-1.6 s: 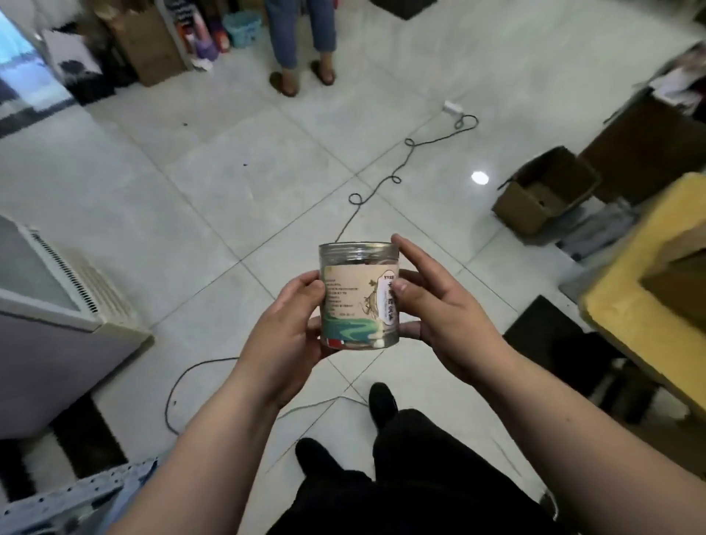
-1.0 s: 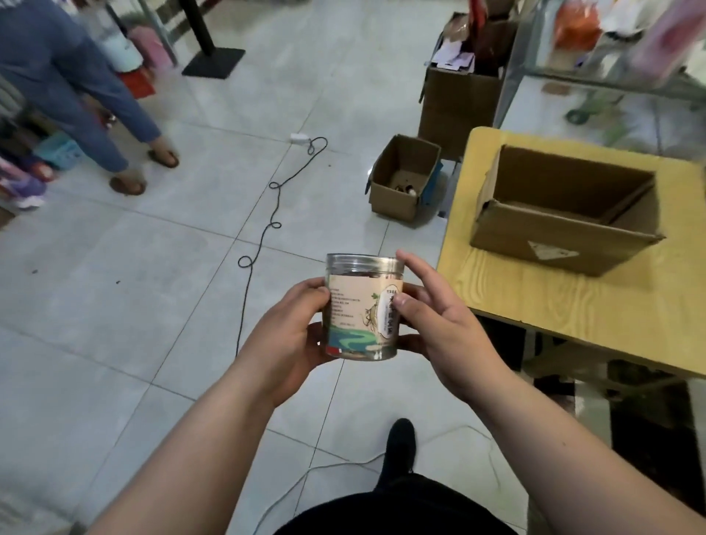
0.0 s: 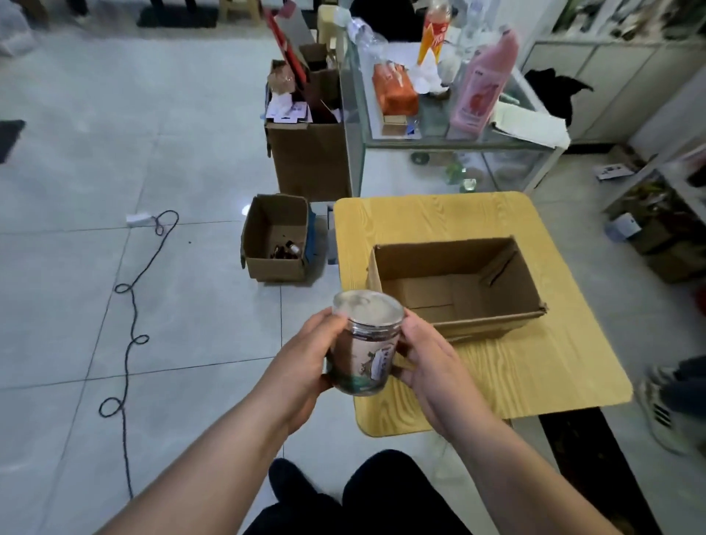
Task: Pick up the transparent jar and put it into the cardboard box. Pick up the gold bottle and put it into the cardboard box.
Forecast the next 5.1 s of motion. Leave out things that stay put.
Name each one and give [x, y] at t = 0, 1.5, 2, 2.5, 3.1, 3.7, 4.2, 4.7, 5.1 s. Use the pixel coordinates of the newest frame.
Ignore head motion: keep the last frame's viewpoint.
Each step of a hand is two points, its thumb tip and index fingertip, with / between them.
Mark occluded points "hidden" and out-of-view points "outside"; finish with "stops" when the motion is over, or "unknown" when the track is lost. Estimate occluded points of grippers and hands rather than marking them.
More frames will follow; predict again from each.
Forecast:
transparent jar with metal lid: [363, 344] [403, 279] [403, 279] hidden hidden hidden hidden hidden hidden
left hand: [344, 311]/[357, 308] [385, 308]/[358, 281] outside unknown
right hand: [395, 318]/[380, 302] [407, 274]/[398, 247] outside/[158, 514] unknown

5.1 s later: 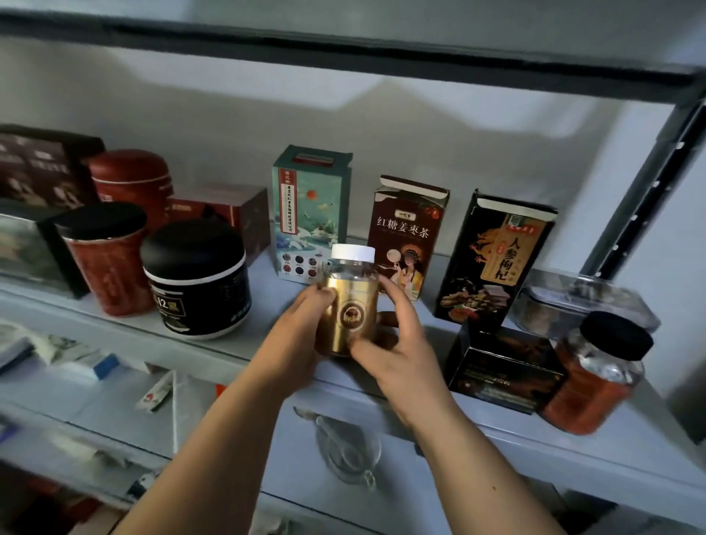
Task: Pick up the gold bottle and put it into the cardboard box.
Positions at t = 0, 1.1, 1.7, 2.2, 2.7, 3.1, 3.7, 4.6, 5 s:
gold bottle: [349, 308] [349, 299] [356, 302] [359, 304] [361, 303] [362, 311] [351, 299] [326, 327] [339, 357]
white bottle cap: [353, 253] [352, 246] [351, 247] [362, 249] [362, 249] [369, 265] [353, 246] [368, 313] [393, 342]
left hand: [334, 295]/[352, 294] [325, 292]/[343, 284] [341, 301]/[357, 294] [339, 304]/[340, 291] [339, 295]/[347, 296] [335, 288]/[349, 302] [325, 304]/[348, 291] [336, 365]/[310, 295] [349, 403]/[341, 321]
right hand: [345, 341]/[372, 275] [370, 311]/[374, 274] [371, 300]/[375, 272] [382, 303]/[378, 272] [388, 300]/[379, 286] [391, 296]/[387, 299] [366, 313]/[380, 271] [384, 316]/[372, 296] [381, 330]/[375, 330]

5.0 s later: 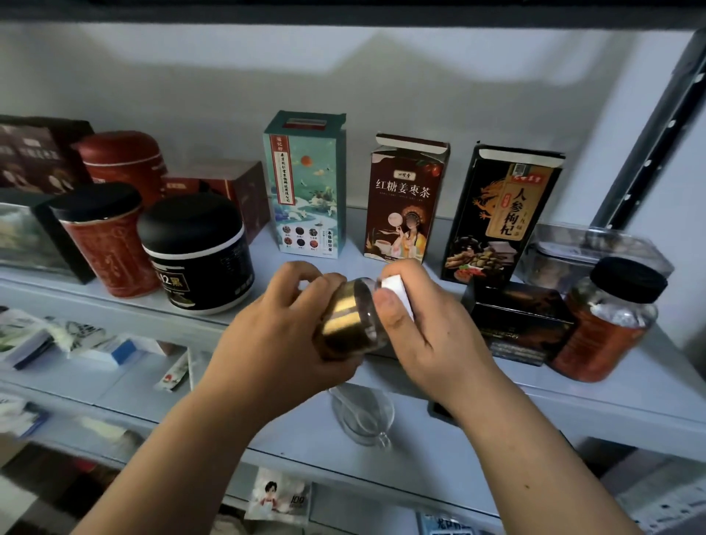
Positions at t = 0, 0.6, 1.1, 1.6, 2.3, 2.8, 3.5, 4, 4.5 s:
gold bottle: [345, 319] [345, 313] [352, 304] [352, 305] [346, 298] [355, 305] [349, 319] [329, 332] [323, 337]
white bottle cap: [397, 298] [398, 298] [409, 286] [404, 287] [426, 305] [434, 304] [416, 323] [405, 331] [400, 329]
left hand: [358, 363]/[344, 284] [350, 359]/[354, 276] [361, 358]/[370, 282] [351, 347]/[347, 261] [369, 339]/[347, 267] [368, 341]/[347, 266] [340, 352]/[346, 271] [326, 373]/[338, 289] [322, 378]/[334, 294]
right hand: [384, 287]/[379, 290] [403, 294]/[377, 273] [407, 286]/[390, 278] [387, 297]/[392, 272] [413, 338]/[432, 282] [415, 334]/[435, 274] [411, 356]/[402, 292] [402, 362]/[389, 298] [394, 352]/[383, 296]

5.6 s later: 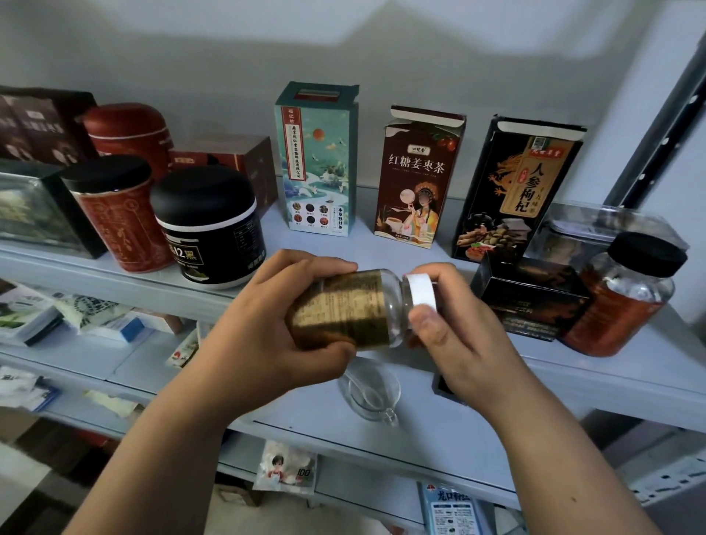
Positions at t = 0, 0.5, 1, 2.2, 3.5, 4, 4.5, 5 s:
gold bottle: [346, 312] [346, 334] [411, 460] hidden hidden hidden hidden hidden
white bottle cap: [421, 298] [401, 301] [479, 407] hidden hidden hidden hidden hidden
left hand: [348, 352]/[356, 269] [343, 367]/[342, 311] [397, 425]/[432, 455] unknown
right hand: [415, 298]/[407, 298] [407, 291]/[382, 309] [438, 444]/[445, 399] unknown

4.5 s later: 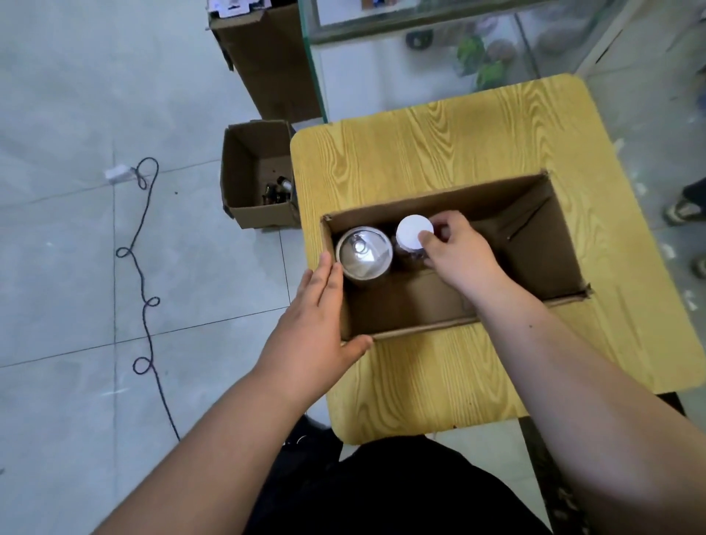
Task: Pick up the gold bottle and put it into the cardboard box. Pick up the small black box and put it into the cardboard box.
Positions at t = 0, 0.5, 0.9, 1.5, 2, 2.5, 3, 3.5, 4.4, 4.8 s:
gold bottle: [411, 248] [378, 317] [318, 443] hidden hidden hidden hidden hidden hidden hidden
left hand: [373, 329]/[334, 251] [318, 333]/[270, 260] outside unknown
right hand: [418, 231]/[427, 223] [347, 303]/[335, 243] outside unknown

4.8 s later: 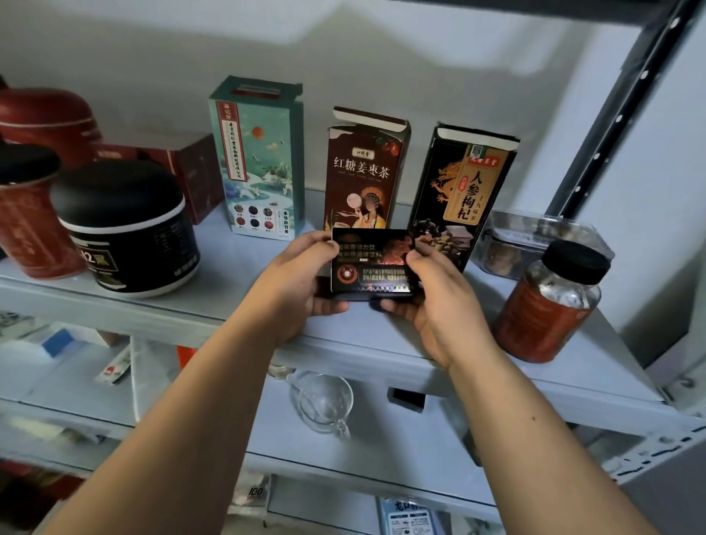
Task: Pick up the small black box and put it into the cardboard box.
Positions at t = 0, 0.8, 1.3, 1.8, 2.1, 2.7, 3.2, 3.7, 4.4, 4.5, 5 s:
small black box: [372, 265] [375, 266] [384, 259] [372, 264] [376, 259] [379, 251] [376, 251] [372, 259] [376, 258] [374, 265] [368, 267]
left hand: [331, 240]/[341, 238] [336, 297]/[343, 243] [347, 252]/[347, 242] [315, 227]/[335, 241] [333, 229]/[347, 244] [324, 245]/[344, 247] [344, 249]/[348, 258] [342, 255]/[357, 257] [334, 244]/[337, 250] [345, 258]/[340, 250] [337, 274]/[345, 245]
right hand: [409, 253]/[402, 243] [405, 295]/[406, 236] [411, 253]/[407, 239] [417, 256]/[393, 263] [417, 263]/[396, 264] [398, 269]/[398, 247] [396, 268]/[400, 226] [396, 266]/[396, 233] [399, 264]/[402, 247] [392, 265]/[401, 245] [382, 282]/[408, 241]

